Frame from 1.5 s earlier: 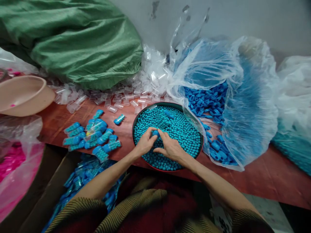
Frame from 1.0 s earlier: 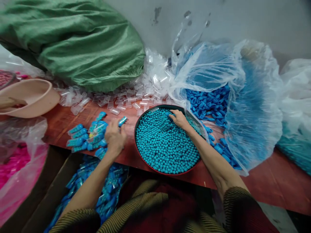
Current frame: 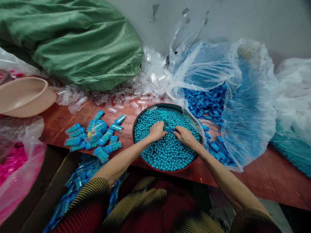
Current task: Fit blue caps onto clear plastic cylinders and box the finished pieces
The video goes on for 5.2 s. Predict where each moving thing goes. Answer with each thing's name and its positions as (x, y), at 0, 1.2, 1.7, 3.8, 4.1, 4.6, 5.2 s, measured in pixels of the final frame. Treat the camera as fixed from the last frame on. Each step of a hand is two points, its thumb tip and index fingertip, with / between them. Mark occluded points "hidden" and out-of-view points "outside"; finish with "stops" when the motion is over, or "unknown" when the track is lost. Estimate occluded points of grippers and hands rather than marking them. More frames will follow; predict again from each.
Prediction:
bead-filled clear cylinder with blue cap: (166, 129) (168, 130) (166, 133) (123, 132) stops
handful of blue caps: hidden hidden hidden (208, 123) (210, 121) (182, 126) (176, 122)
left hand: (168, 133)/(165, 127) (171, 133)/(171, 124) (170, 135)/(170, 130) (163, 124)/(163, 116) (165, 126)/(165, 120) (168, 127)/(168, 123) (166, 126)/(167, 126)
right hand: (174, 132)/(173, 131) (173, 131)/(169, 130) (172, 138)/(168, 135) (200, 131)/(198, 121) (205, 123)/(206, 118) (182, 131)/(181, 123) (175, 123)/(177, 122)

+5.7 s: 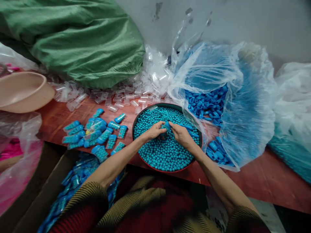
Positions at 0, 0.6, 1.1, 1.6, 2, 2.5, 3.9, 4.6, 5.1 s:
bead-filled clear cylinder with blue cap: (166, 127) (165, 129) (164, 129) (163, 133) (131, 128) (112, 124) stops
left hand: (169, 130)/(169, 126) (167, 130)/(167, 124) (166, 134)/(167, 123) (167, 134)/(167, 131) (133, 130)/(134, 124) (161, 121)/(160, 116) (164, 123)/(165, 120) (168, 126)/(167, 118) (167, 130)/(168, 123)
right hand: (172, 128)/(166, 123) (171, 132)/(167, 130) (164, 136)/(164, 124) (155, 143)/(162, 127) (173, 131)/(172, 127) (178, 126)/(180, 124) (174, 124)/(172, 123) (170, 122)/(169, 126) (171, 130)/(169, 133)

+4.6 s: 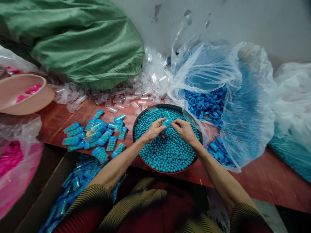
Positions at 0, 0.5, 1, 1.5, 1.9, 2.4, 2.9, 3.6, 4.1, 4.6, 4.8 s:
bead-filled clear cylinder with blue cap: (167, 123) (166, 128) (165, 130) (165, 132) (157, 133) (121, 124) (124, 123) stops
bead-filled clear cylinder with blue cap: hidden hidden hidden hidden hidden hidden (166, 113) (170, 120) (171, 125) (171, 128) (170, 128)
left hand: (169, 127)/(168, 119) (168, 131)/(168, 124) (168, 135)/(167, 124) (171, 132)/(169, 128) (159, 134)/(159, 130) (139, 124)/(139, 119) (169, 115)/(162, 113) (170, 121)/(171, 118) (172, 126)/(170, 124) (170, 131)/(169, 128) (171, 132)/(169, 129)
right hand: (170, 123)/(169, 127) (171, 131)/(169, 134) (168, 131)/(166, 122) (160, 142)/(164, 124) (156, 145)/(158, 128) (182, 128)/(179, 126) (173, 130)/(173, 129) (175, 123)/(173, 119) (176, 123)/(172, 122) (176, 128)/(173, 125) (175, 129)/(172, 126)

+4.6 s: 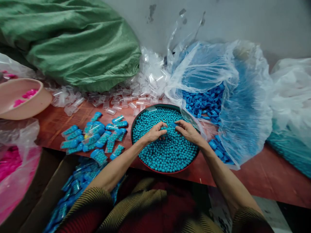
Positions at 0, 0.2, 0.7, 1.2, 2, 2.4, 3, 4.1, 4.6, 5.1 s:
bead-filled clear cylinder with blue cap: (169, 127) (168, 128) (168, 130) (168, 130) (167, 133) (166, 131) (165, 132) (116, 123) (116, 123) (95, 139)
pile of blue-capped cylinders: (91, 136) (91, 136) (91, 136) (91, 136) (91, 136) (91, 136) (91, 136) (91, 140) (103, 141) (108, 139)
left hand: (169, 131)/(167, 128) (169, 131)/(168, 128) (169, 132)/(169, 127) (170, 135)/(170, 125) (170, 135)/(169, 128) (170, 135)/(170, 125) (168, 133)/(168, 129) (120, 137)/(117, 131) (99, 116)/(100, 112) unknown
right hand: (175, 127)/(171, 125) (173, 128)/(170, 125) (172, 132)/(168, 129) (172, 130)/(169, 131) (173, 130)/(171, 122) (160, 145)/(165, 123) (158, 143)/(162, 124) (157, 150)/(154, 141) (112, 154)/(116, 139) (103, 133)/(108, 125)

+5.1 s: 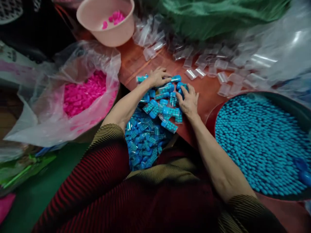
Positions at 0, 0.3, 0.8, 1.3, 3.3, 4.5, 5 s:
bead-filled clear cylinder with blue cap: (164, 97) (148, 101) hidden hidden hidden hidden hidden
pile of blue-capped cylinders: (161, 100) (141, 122) (165, 143) stops
handful of clear plastic cylinders: hidden hidden hidden hidden (281, 67) (281, 67) (260, 72)
right hand: (175, 95)/(180, 87) (147, 115)/(149, 107) (152, 102)/(152, 94) (150, 113)/(146, 112) (228, 155)/(222, 143) (275, 96)/(268, 89) (261, 73)/(270, 63)

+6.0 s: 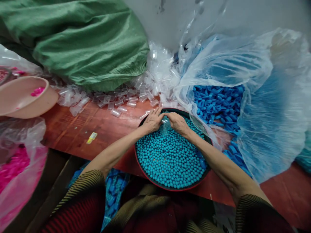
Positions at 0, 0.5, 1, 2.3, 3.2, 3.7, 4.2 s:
handful of clear plastic cylinders: (165, 123) (166, 129) (164, 130) (169, 122) (166, 121) (163, 125) (164, 144)
left hand: (162, 121)/(165, 113) (160, 135)/(161, 128) (161, 134)/(162, 132) (164, 148)/(169, 139) (163, 153)/(165, 145) (164, 148)/(165, 141) (162, 152)/(164, 140)
right hand: (170, 117)/(164, 114) (173, 127)/(168, 123) (166, 134)/(163, 129) (167, 140)/(163, 144) (171, 122)/(170, 120) (167, 131)/(163, 129) (161, 128)/(161, 126)

